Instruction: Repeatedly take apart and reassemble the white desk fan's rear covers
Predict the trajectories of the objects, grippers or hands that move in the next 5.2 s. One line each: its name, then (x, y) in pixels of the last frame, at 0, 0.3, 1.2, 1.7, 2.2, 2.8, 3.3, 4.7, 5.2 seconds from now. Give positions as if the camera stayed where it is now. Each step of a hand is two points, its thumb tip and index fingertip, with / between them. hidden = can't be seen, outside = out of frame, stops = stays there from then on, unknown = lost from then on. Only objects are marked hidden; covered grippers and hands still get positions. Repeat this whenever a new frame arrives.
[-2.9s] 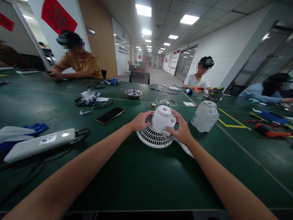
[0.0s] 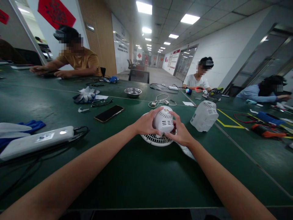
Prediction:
white desk fan body with round grille: (157, 134) (159, 131) (158, 123) (163, 118) (163, 122) (156, 120) stops
white vented motor cover: (164, 120) (167, 117) (172, 111) (173, 115) (178, 116) (183, 119) (184, 120) hidden hidden
stack of white motor covers: (204, 116) (204, 116) (204, 116) (204, 116) (204, 116) (204, 116) (205, 114) (207, 112) (209, 112)
left hand: (161, 134)/(163, 107) (154, 115)/(154, 107) unknown
right hand: (165, 133)/(169, 112) (169, 126)/(175, 109) (173, 119)/(175, 114) (175, 118)/(166, 121) (177, 118)/(184, 115) (184, 121)/(191, 113) (198, 120)/(212, 116) (204, 115)/(218, 112) (208, 113)/(222, 110)

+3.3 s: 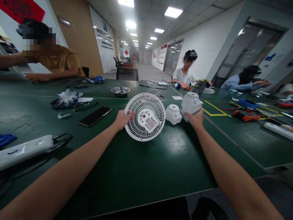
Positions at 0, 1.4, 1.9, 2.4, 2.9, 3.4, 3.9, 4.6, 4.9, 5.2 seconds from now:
white vented motor cover: hidden hidden hidden hidden (178, 98) (170, 111) (168, 117) (168, 117) (167, 116) (170, 113)
right hand: (186, 113)/(198, 107) (191, 107)/(203, 103) (194, 105)/(206, 100) unknown

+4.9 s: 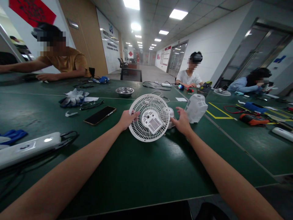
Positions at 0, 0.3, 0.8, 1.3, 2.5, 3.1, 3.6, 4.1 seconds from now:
white desk fan body with round grille: (149, 118) (149, 118) (150, 118) (154, 113) (148, 126) (148, 128) (147, 133) (147, 133)
white vented motor cover: (171, 117) (174, 114) (175, 114) (175, 114) (171, 107) (156, 115) stops
left hand: (140, 113)/(139, 113) (140, 113)/(139, 114) (139, 112)/(139, 114) (129, 104)/(138, 112) (139, 112)/(140, 114) (143, 118)/(147, 110) (149, 124)/(151, 115) (149, 122)/(150, 114)
right hand: (171, 116)/(176, 108) (171, 118)/(177, 107) (162, 117)/(156, 123) (166, 115)/(167, 107) (177, 108)/(178, 106) (157, 123)/(162, 106) stops

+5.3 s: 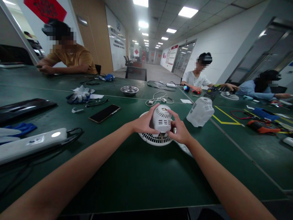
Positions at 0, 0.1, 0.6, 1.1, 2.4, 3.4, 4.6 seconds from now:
white desk fan body with round grille: (156, 133) (156, 133) (156, 134) (156, 134) (158, 117) (153, 116) (154, 116)
white vented motor cover: (162, 119) (162, 119) (161, 119) (163, 120) (172, 115) (181, 117) (181, 119)
stack of white motor covers: (201, 112) (201, 112) (201, 112) (201, 112) (201, 112) (201, 112) (188, 106)
left hand: (157, 133)/(159, 103) (158, 134)/(160, 104) (157, 132)/(160, 107) (159, 131)/(159, 107) (148, 116)/(147, 116) (143, 116)/(143, 116) (144, 116)/(143, 116)
right hand: (166, 133)/(167, 110) (166, 133)/(166, 111) (167, 134)/(165, 112) (161, 132)/(167, 110) (175, 115)/(175, 110) (193, 118)/(206, 115) (177, 120)/(189, 113)

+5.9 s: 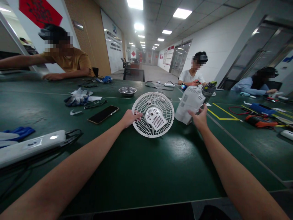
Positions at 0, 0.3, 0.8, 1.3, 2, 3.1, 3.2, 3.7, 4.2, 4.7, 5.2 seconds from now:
white desk fan body with round grille: (153, 114) (153, 115) (153, 115) (153, 114) (153, 115) (153, 114) (152, 119) (147, 127) stops
white vented motor cover: hidden hidden (199, 98) (203, 98) (174, 114) (170, 110) (170, 110) (170, 110) (170, 111) (166, 109) (165, 108)
stack of white motor covers: (190, 105) (190, 105) (192, 107) (194, 109) stops
left hand: (143, 115)/(142, 115) (143, 115)/(142, 115) (143, 115)/(142, 115) (143, 115)/(142, 115) (142, 115)/(142, 115) (129, 101)/(138, 111) (130, 102)/(140, 111) (139, 113)/(142, 114) stops
right hand: (187, 112)/(202, 104) (192, 109)/(201, 102) (194, 107)/(206, 100) (196, 107)/(214, 100) (170, 120)/(178, 116) (165, 117)/(171, 114) (164, 120)/(171, 114) (166, 119)/(169, 111) (170, 118)/(178, 110) (176, 110)/(170, 112) (174, 110)/(171, 109)

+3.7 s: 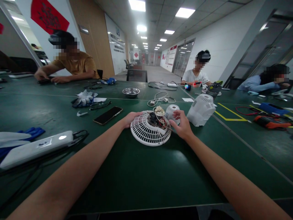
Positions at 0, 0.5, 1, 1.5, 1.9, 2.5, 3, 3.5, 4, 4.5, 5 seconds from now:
white desk fan body with round grille: (151, 128) (151, 128) (151, 128) (152, 128) (152, 129) (151, 132) (150, 133) (150, 134) (149, 134) (155, 129) (157, 131)
white vented motor cover: (172, 112) (174, 112) (171, 110) (169, 109) (161, 112) (158, 115) (157, 117) (156, 117) (156, 117) (159, 115) (159, 114)
left hand: (143, 114)/(146, 115) (144, 114)/(146, 115) (143, 114)/(146, 115) (143, 114)/(146, 115) (144, 113)/(146, 114) (155, 121)/(158, 111) (152, 123)/(156, 115) (151, 125)/(154, 116) (151, 124)/(155, 114) (153, 119)/(158, 107) (159, 130)/(160, 100)
right hand: (170, 120)/(173, 112) (174, 119)/(182, 110) (180, 111)/(174, 113) (179, 111)/(175, 110) (166, 122)/(171, 107) (164, 126)/(168, 109) (163, 124)/(166, 108) (163, 124)/(166, 107) (161, 127)/(165, 108) (159, 126)/(169, 104) (166, 128)/(168, 108)

